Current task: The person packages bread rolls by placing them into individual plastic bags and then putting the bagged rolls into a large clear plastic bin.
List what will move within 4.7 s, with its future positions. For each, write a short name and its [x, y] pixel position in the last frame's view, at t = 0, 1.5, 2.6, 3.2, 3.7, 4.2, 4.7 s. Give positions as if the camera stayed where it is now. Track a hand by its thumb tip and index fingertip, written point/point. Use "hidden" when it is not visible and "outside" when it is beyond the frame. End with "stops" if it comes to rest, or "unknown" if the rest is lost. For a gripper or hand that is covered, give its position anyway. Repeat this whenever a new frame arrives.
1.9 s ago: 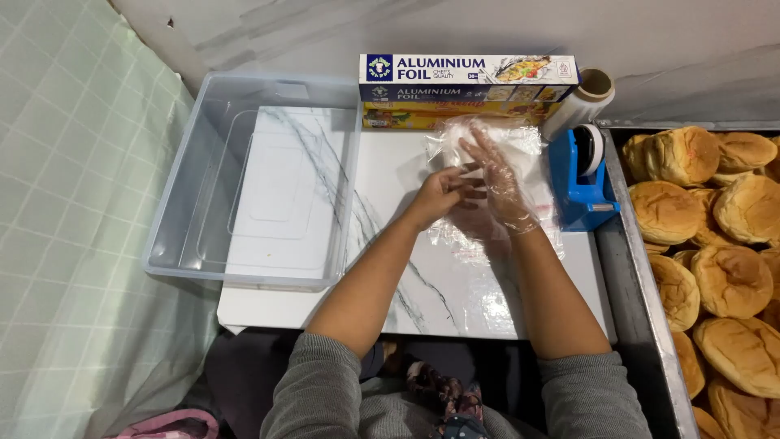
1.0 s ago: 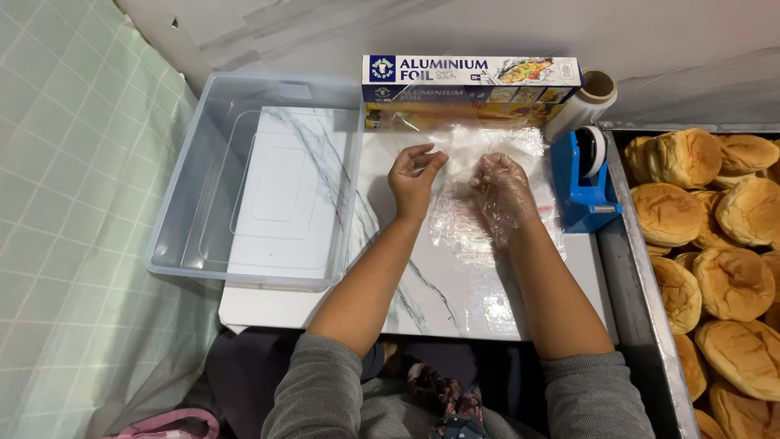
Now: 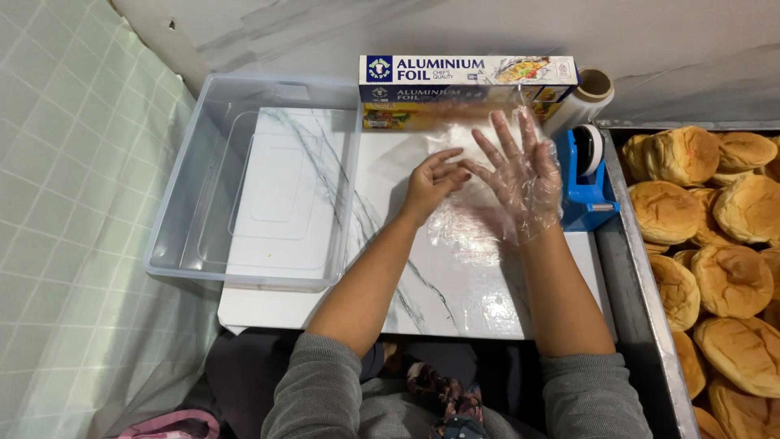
clear plastic bag: [502, 146] [489, 150] [490, 161] [485, 161] [490, 162] [484, 157] [481, 157]
left hand: [470, 170]/[462, 149] [441, 153]/[435, 150] [427, 148]/[439, 142] [432, 147]/[425, 137] [444, 156]/[438, 156] [435, 150]/[426, 155] [429, 149]/[423, 156]
right hand: [548, 141]/[523, 112] [562, 140]/[504, 128] [553, 143]/[488, 138] [539, 149]/[499, 125] [552, 156]/[488, 132] [579, 143]/[511, 123] [706, 60]/[716, 42]

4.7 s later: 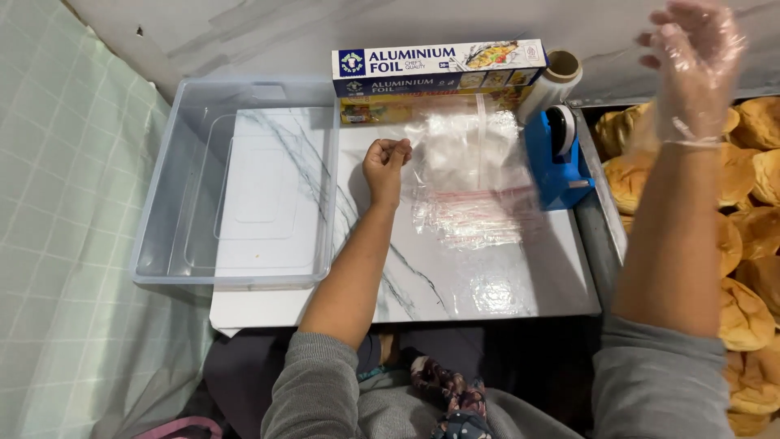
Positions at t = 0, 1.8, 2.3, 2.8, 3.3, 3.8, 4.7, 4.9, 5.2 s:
golden bread roll: [770, 178] [705, 126] [512, 106] [484, 146] [461, 156] [449, 161] [440, 168] [438, 164] [425, 152]
clear plastic bag: [458, 144] [455, 140] [447, 138] [447, 155] [453, 160] [449, 163] [447, 169] [446, 166] [437, 147]
left hand: [407, 140]/[401, 147] [404, 140]/[400, 147] [399, 139]/[394, 152] [440, 162]/[433, 152] [437, 165]/[429, 152] [442, 169]/[435, 154] [449, 180]/[436, 158] [449, 178]/[436, 157] [430, 156]/[417, 147]
right hand: [661, 32]/[669, 15] [697, 119]/[736, 92] [532, 95]/[539, 93] [494, 135]/[499, 129] [483, 152]/[483, 128] [474, 160]/[475, 140] [467, 167]/[464, 153] [466, 163]/[464, 148] [519, 110]/[479, 132]

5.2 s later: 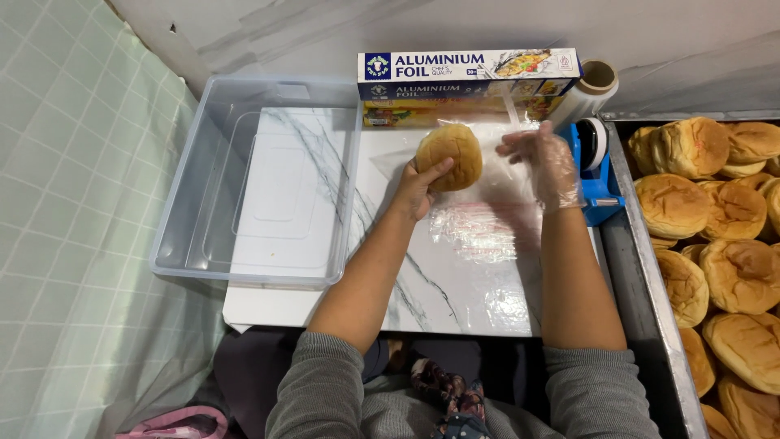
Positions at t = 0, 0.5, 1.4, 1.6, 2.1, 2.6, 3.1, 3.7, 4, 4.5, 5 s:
golden bread roll: [448, 157] [434, 147] [477, 174] [470, 175] [469, 175] [474, 173] [471, 152] [471, 155] [470, 160] [467, 158] [475, 143]
clear plastic bag: [461, 152] [448, 134] [483, 157] [475, 159] [473, 163] [475, 164] [471, 148] [472, 149] [471, 157] [469, 157] [473, 143]
left hand: [453, 161]/[440, 151] [434, 147]/[427, 142] [447, 151]/[459, 142] [437, 141]/[447, 140] [430, 138]/[446, 143] [433, 140]/[437, 141] [438, 146]/[438, 145] [432, 142]/[439, 152] [428, 163]/[419, 141] [431, 166]/[422, 142] [454, 156]/[421, 122]
right hand: [549, 119]/[505, 139] [509, 142]/[505, 122] [494, 154]/[495, 145] [487, 160]/[490, 147] [502, 146]/[506, 140] [516, 141]/[513, 140] [513, 139]/[517, 144] [514, 134]/[525, 152] [520, 155]/[521, 167] [503, 146]/[505, 143] [486, 155]/[487, 139]

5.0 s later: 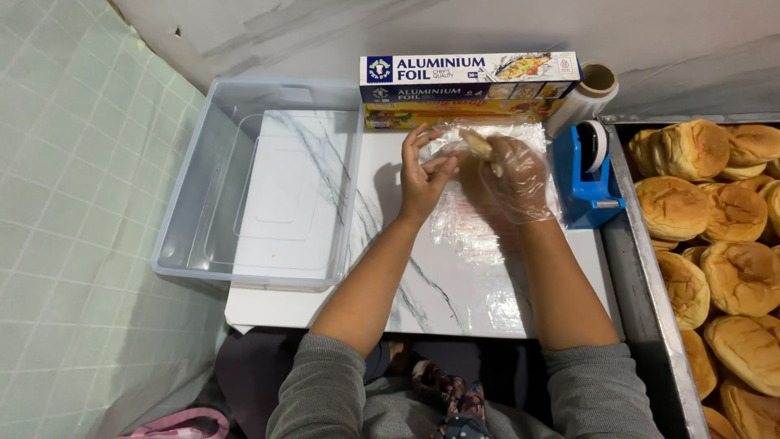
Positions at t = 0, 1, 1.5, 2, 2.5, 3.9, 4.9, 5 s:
golden bread roll: [477, 146] [490, 137] [470, 153] [458, 165] [468, 192] [441, 152] [442, 142] [393, 145]
clear plastic bag: [474, 146] [493, 129] [473, 143] [464, 164] [479, 186] [443, 145] [445, 126] [395, 128]
left hand: [455, 159]/[423, 125] [458, 164]/[452, 156] [472, 184]/[455, 149] [472, 190]/[460, 166] [474, 211]/[469, 179] [452, 158]/[436, 147] [471, 159]/[431, 108] [434, 169]/[388, 107]
right hand: [487, 158]/[488, 142] [507, 132]/[513, 129] [488, 147]/[496, 139] [473, 168]/[484, 156] [527, 128]/[530, 133] [479, 184]/[477, 162] [483, 170]/[492, 162] [482, 170]/[493, 159]

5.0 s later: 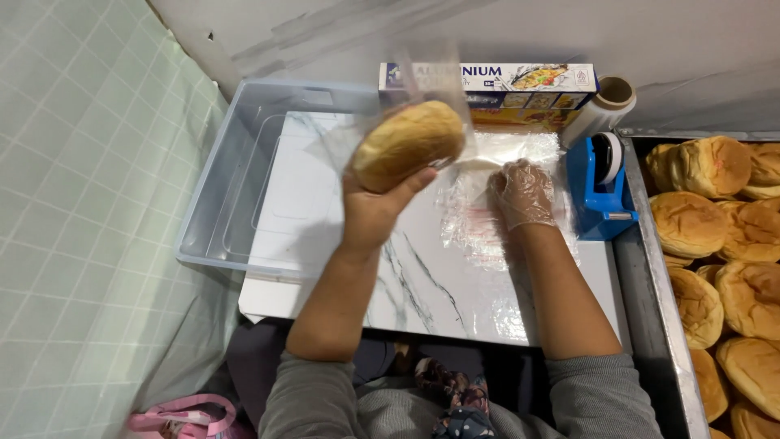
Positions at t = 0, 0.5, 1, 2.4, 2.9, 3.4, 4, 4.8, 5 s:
golden bread roll: [408, 145] [295, 91] [337, 110] [337, 98] [343, 96] stops
clear plastic bag: [411, 129] [299, 90] [340, 109] [338, 93] stops
clear plastic wrapper: hidden hidden hidden hidden [507, 171] [516, 169] [526, 182] [653, 189] [651, 190]
left hand: [446, 170]/[404, 109] [289, 116]/[284, 92] [330, 125]/[338, 94] [327, 98]/[291, 47] [489, 151]/[504, 111] [488, 181]/[506, 172] [489, 186]/[508, 180] [496, 196]/[508, 189] [520, 216]/[516, 202]
right hand: [497, 176]/[509, 166] [498, 175]/[502, 175] [494, 179]/[501, 175] [496, 177]/[500, 176] [496, 183]/[506, 176] [497, 189]/[508, 167] [501, 191]/[508, 167] [643, 115]/[641, 125] [628, 114]/[631, 128]

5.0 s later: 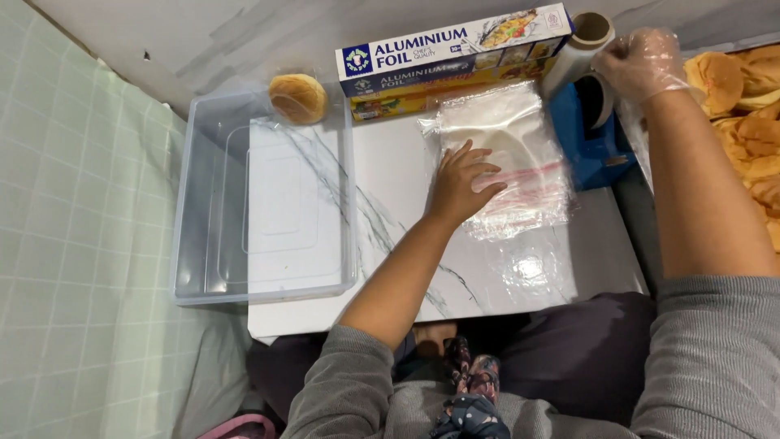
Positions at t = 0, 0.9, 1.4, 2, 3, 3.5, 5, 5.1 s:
clear plastic wrapper: [634, 132] [625, 108] [623, 118] hidden hidden hidden hidden hidden
clear plastic bag: [500, 149] [500, 149] [500, 149] [511, 163] [495, 185] [480, 139] [515, 181] [521, 182]
left hand: [505, 186]/[499, 173] [497, 175]/[497, 173] [499, 183]/[499, 181] [481, 163]/[477, 153] [482, 170]/[487, 163] [488, 163]/[497, 149] [469, 138]/[476, 129] [474, 144]/[480, 134]
right hand: [597, 56]/[603, 69] [635, 126]/[605, 65] [609, 72]/[621, 78] [617, 32]/[614, 37] [494, 196]/[494, 193] [493, 179]/[489, 176] [513, 136]/[474, 135] [508, 143]/[470, 140]

